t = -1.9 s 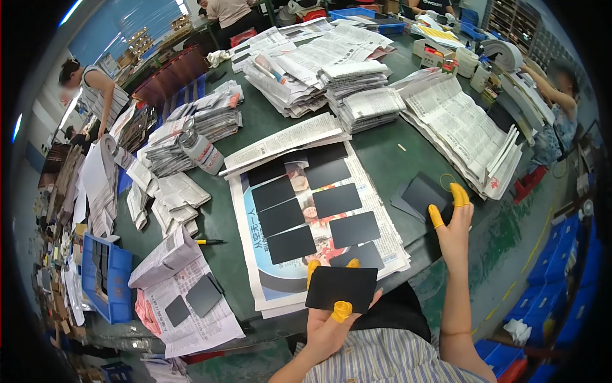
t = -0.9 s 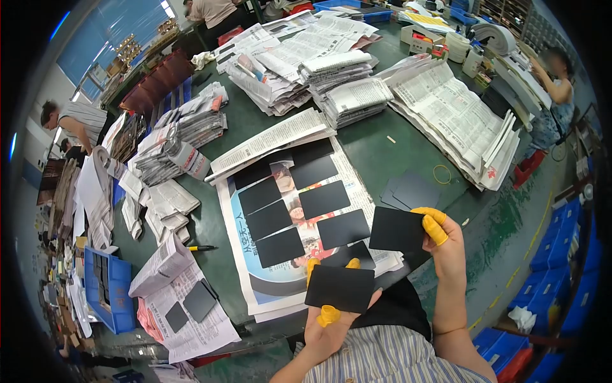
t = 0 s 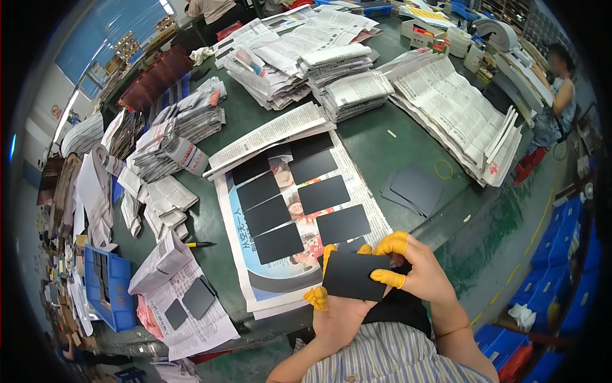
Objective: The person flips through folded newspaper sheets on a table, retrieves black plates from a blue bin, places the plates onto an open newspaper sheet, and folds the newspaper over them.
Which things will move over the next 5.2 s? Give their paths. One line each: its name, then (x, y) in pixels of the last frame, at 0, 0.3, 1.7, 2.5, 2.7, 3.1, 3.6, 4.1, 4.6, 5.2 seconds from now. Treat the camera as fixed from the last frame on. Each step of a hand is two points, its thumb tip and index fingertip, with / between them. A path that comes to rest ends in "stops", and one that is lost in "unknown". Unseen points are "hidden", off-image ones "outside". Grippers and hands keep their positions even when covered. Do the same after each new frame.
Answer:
stack of black plates: (350, 280) (347, 283) (358, 276) (358, 277) (355, 282) (356, 280) (360, 279) (364, 277) (341, 311) (323, 310)
black plate: (357, 275) (354, 278) (395, 225) (423, 187) (423, 187) hidden hidden hidden hidden hidden
black plate: hidden hidden (359, 275) (363, 274) (375, 254) (422, 177) (427, 179) hidden hidden hidden
black plate: hidden hidden hidden hidden hidden (356, 280) (364, 276) (420, 192) (421, 180) hidden
left hand: (318, 291)/(351, 254) (333, 285)/(350, 257) (327, 287)/(355, 251) (331, 299)/(360, 254) (332, 299)/(355, 253) (317, 301)/(349, 251) (324, 289)/(358, 251) (319, 288)/(357, 247) (317, 269)/(340, 270) (294, 264)/(320, 237)
right hand: (375, 281)/(379, 252) (379, 284)/(382, 271) (408, 236)/(417, 212) (381, 287)/(391, 245) (391, 264)/(399, 237) (436, 196)/(450, 173) (384, 281)/(389, 250) (435, 199)/(440, 189) (414, 203)/(443, 167) (405, 208)/(421, 171)

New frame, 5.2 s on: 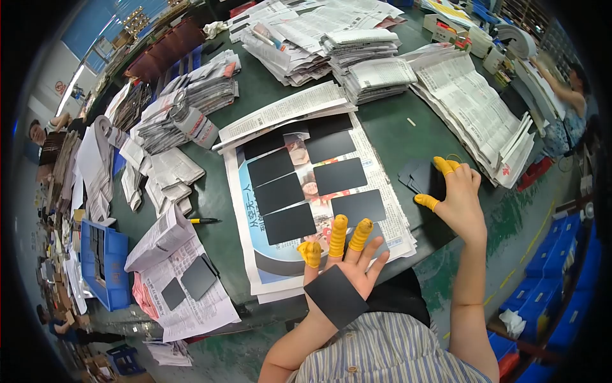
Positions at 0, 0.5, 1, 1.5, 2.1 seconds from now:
stack of black plates: (336, 297) (295, 304) hidden hidden hidden
pile of black plates: (422, 179) (419, 177) (438, 177) (265, 313) (266, 364)
left hand: (308, 246)/(339, 219) (258, 261)/(289, 245) (264, 253)/(270, 236) (253, 262)/(260, 229) (311, 271)/(304, 237)
right hand: (422, 198)/(440, 162) (421, 195)/(431, 161) (430, 185)/(450, 143) (302, 309)/(303, 238) (308, 293)/(308, 270)

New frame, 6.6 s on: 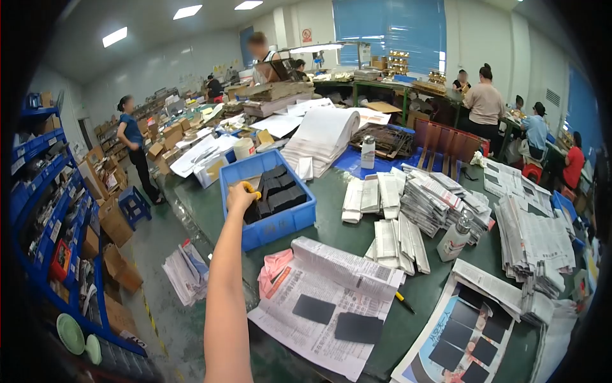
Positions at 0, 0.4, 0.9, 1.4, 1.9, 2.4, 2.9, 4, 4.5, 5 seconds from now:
black plate: (475, 374) (475, 374) (475, 374) (475, 374) (475, 374) outside outside outside outside (515, 361)

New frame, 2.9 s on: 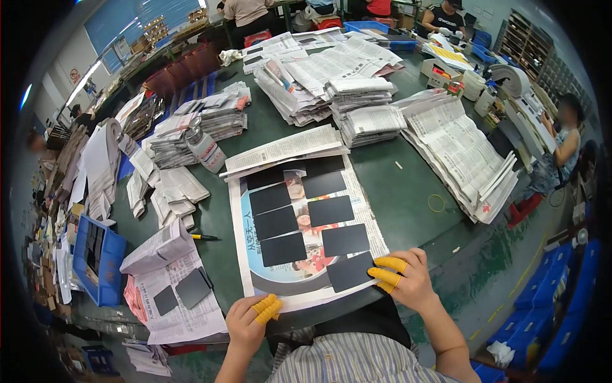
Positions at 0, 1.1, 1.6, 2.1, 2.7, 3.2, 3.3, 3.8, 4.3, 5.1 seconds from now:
black plate: (350, 272) (356, 284) (358, 276) (391, 190) (394, 174) stops
black plate: (345, 240) (345, 240) (345, 240) (345, 240) (361, 243) (338, 265) (335, 266) (331, 274) (326, 272) (353, 246)
left hand: (269, 312)/(275, 303) (308, 303)/(307, 282) (308, 298)/(304, 277) (256, 266)/(265, 261) (271, 271)/(282, 265) (298, 288)/(287, 243) (301, 292)/(290, 242) (303, 300)/(299, 250) (303, 294)/(297, 249) (310, 294)/(291, 250)
right hand: (381, 282)/(376, 272) (367, 301)/(380, 245) (370, 293)/(380, 239) (394, 204)/(419, 166) (367, 261)/(369, 220) (348, 282)/(365, 216) (346, 283)/(356, 224) (348, 255)/(340, 258) (345, 260)/(334, 252) (327, 276)/(325, 226)

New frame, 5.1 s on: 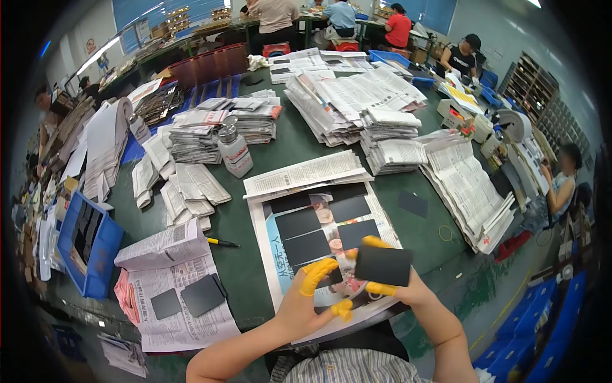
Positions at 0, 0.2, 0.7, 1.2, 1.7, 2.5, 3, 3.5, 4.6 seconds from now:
black plate: (383, 265) (377, 256) (206, 285) (203, 295) stops
black plate: (326, 278) (326, 278) (322, 277) (317, 277) (313, 276) (342, 271) (336, 278) (338, 270) (342, 288)
left hand: (344, 307)/(332, 265) (332, 297)/(325, 263) (334, 299)/(333, 280) (329, 300)/(329, 283) (296, 268)/(295, 247) (323, 294)/(310, 242) (330, 305)/(329, 256) (330, 305)/(327, 255) (334, 318)/(332, 264)
right hand: (367, 291)/(364, 245) (361, 286)/(351, 231) (221, 297)/(202, 266) (245, 291)/(227, 265) (343, 291)/(334, 274) (360, 292)/(367, 241) (357, 300)/(369, 243) (366, 281)/(360, 256) (352, 308)/(358, 257)

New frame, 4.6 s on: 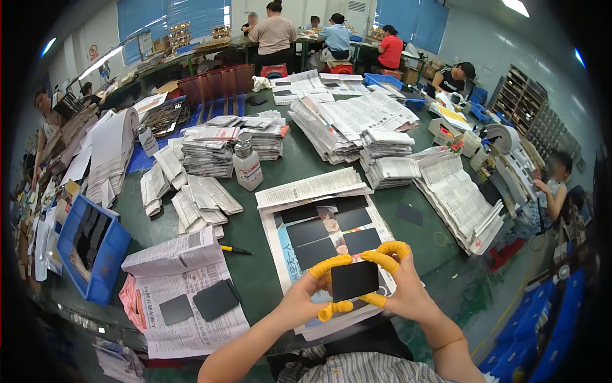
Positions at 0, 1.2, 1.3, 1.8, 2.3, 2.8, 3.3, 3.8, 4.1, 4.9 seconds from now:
black plate: (355, 281) (380, 276) (376, 282) (373, 281) (426, 277) (425, 285) (427, 258) (416, 267) (411, 269) (415, 253)
black plate: (315, 253) (315, 253) (315, 253) (321, 251) (321, 261) (321, 266) (323, 270) (332, 277) (334, 277) (343, 283)
left hand: (350, 308)/(345, 260) (341, 298)/(339, 258) (332, 283)/(330, 252) (311, 273)/(318, 254) (319, 280)/(320, 258) (315, 287)/(316, 255) (316, 289)/(317, 255) (333, 296)/(334, 256) (328, 296)/(333, 258) (341, 302)/(344, 264)
right hand: (364, 300)/(368, 253) (364, 305)/(359, 263) (368, 310)/(357, 267) (368, 307)/(356, 267) (418, 296)/(420, 256) (417, 305)/(422, 265) (431, 256)/(430, 241) (437, 252)/(420, 250) (439, 248)/(411, 252) (429, 244)/(422, 238)

